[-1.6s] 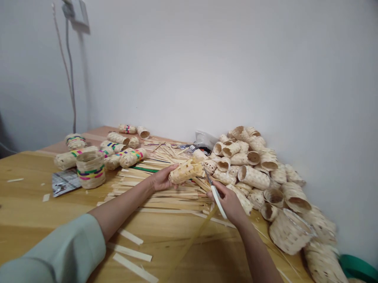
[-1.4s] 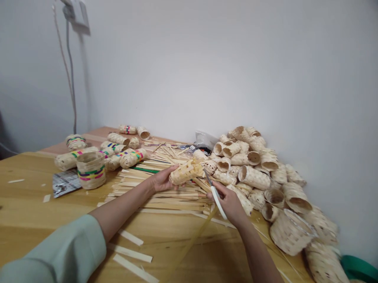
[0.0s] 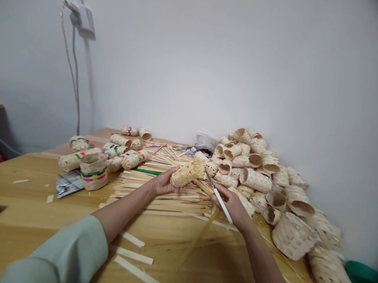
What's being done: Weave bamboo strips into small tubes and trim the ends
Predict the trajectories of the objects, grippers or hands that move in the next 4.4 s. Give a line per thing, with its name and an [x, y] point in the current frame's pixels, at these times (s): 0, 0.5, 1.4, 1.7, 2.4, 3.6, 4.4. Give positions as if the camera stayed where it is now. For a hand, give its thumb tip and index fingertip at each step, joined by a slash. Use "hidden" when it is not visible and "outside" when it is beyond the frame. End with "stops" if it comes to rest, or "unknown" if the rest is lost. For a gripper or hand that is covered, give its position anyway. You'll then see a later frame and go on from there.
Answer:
small unfinished woven bamboo tube: [188, 174] [188, 173] [187, 173] [185, 173] [192, 176] [200, 170] [207, 175]
white-handled scissors: [217, 194] [216, 194] [214, 193] [219, 193] [218, 195] [221, 227] [221, 227]
left hand: [180, 168]/[190, 172] [180, 168]/[190, 172] [181, 166]/[191, 174] [179, 164]/[190, 174] [186, 177]/[195, 173] [200, 185]/[200, 161] [205, 189]/[205, 166]
right hand: [210, 197]/[207, 184] [209, 196]/[207, 185] [209, 194]/[208, 185] [214, 195]/[213, 182] [212, 197]/[211, 185] [225, 196]/[220, 192] [216, 176]/[216, 179]

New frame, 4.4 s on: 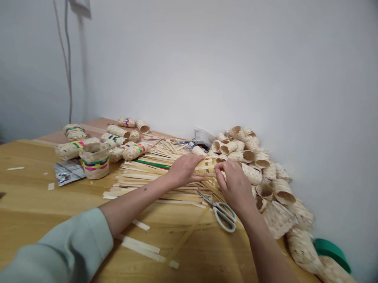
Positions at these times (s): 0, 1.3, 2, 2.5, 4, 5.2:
small unfinished woven bamboo tube: [208, 167] [194, 159] [195, 158] [202, 165] [189, 193] [189, 196]
white-handled scissors: [219, 211] [217, 185] [228, 189] [219, 200] [217, 211] [217, 211]
left hand: [204, 179]/[205, 159] [196, 169]/[193, 152] [200, 169]/[195, 152] [204, 179]/[202, 162] [192, 175]/[194, 184] [193, 186]/[191, 186]
right hand: [217, 167]/[216, 170] [213, 190]/[211, 175] [228, 190]/[225, 182] [222, 189]/[219, 192] [191, 199]/[193, 182] [200, 195]/[197, 191]

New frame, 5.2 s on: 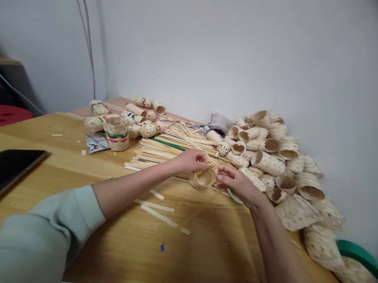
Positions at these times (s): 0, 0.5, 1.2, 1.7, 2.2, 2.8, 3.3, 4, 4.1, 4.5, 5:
small unfinished woven bamboo tube: [203, 176] [204, 175] [205, 173] [207, 168] [212, 169] [211, 170] [211, 162] [215, 169] [215, 171] [211, 173] [210, 172]
left hand: [208, 167]/[206, 167] [210, 164]/[207, 167] [210, 162]/[206, 164] [209, 147]/[209, 151] [210, 171]/[210, 157] [210, 171]/[210, 158] [212, 170]/[206, 150] [208, 157]/[208, 153] [211, 160]/[212, 158] [212, 161]/[212, 162] [212, 165]/[207, 164]
right hand: [215, 176]/[211, 172] [217, 174]/[213, 171] [224, 168]/[218, 164] [213, 170]/[216, 156] [216, 168]/[223, 156] [214, 170]/[218, 160] [220, 168]/[232, 153] [209, 170]/[227, 157] [207, 172]/[226, 157] [203, 173]/[217, 161] [201, 174]/[214, 162]

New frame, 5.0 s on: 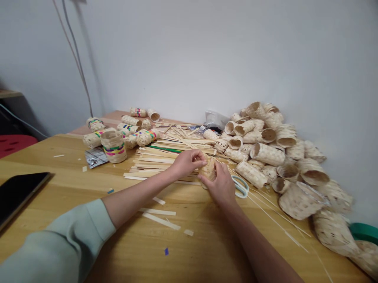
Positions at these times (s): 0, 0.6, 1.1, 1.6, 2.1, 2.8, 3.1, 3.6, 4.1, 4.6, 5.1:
small unfinished woven bamboo tube: [207, 171] [207, 174] [207, 176] [208, 176] [210, 174] [214, 172] [216, 167] stops
left hand: [207, 163]/[203, 163] [209, 165]/[205, 165] [211, 166]/[208, 167] [211, 166]/[209, 167] [212, 167]/[209, 167] [215, 161]/[214, 155] [213, 145]/[210, 143] [219, 153]/[215, 149] [213, 152]/[212, 153] [214, 150]/[213, 145] [218, 158]/[216, 151]
right hand: [199, 174]/[211, 161] [215, 168]/[212, 160] [213, 168]/[211, 167] [215, 168]/[214, 172] [224, 162]/[223, 156] [206, 176]/[211, 166] [214, 169]/[215, 162] [214, 171]/[212, 162] [211, 173]/[211, 163] stops

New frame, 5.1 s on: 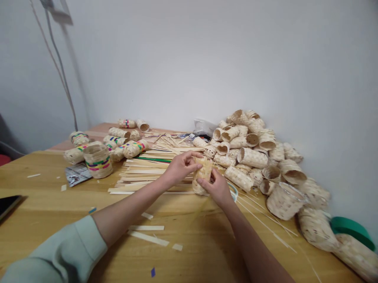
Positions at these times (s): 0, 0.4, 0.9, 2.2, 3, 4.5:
left hand: [203, 165]/[202, 158] [201, 166]/[201, 162] [199, 165]/[200, 167] [200, 167]/[202, 169] [201, 170]/[195, 157] [200, 176]/[197, 166]
right hand: [196, 178]/[201, 173] [196, 178]/[201, 174] [195, 179]/[200, 176] [197, 177]/[205, 180] [205, 170]/[206, 163] unknown

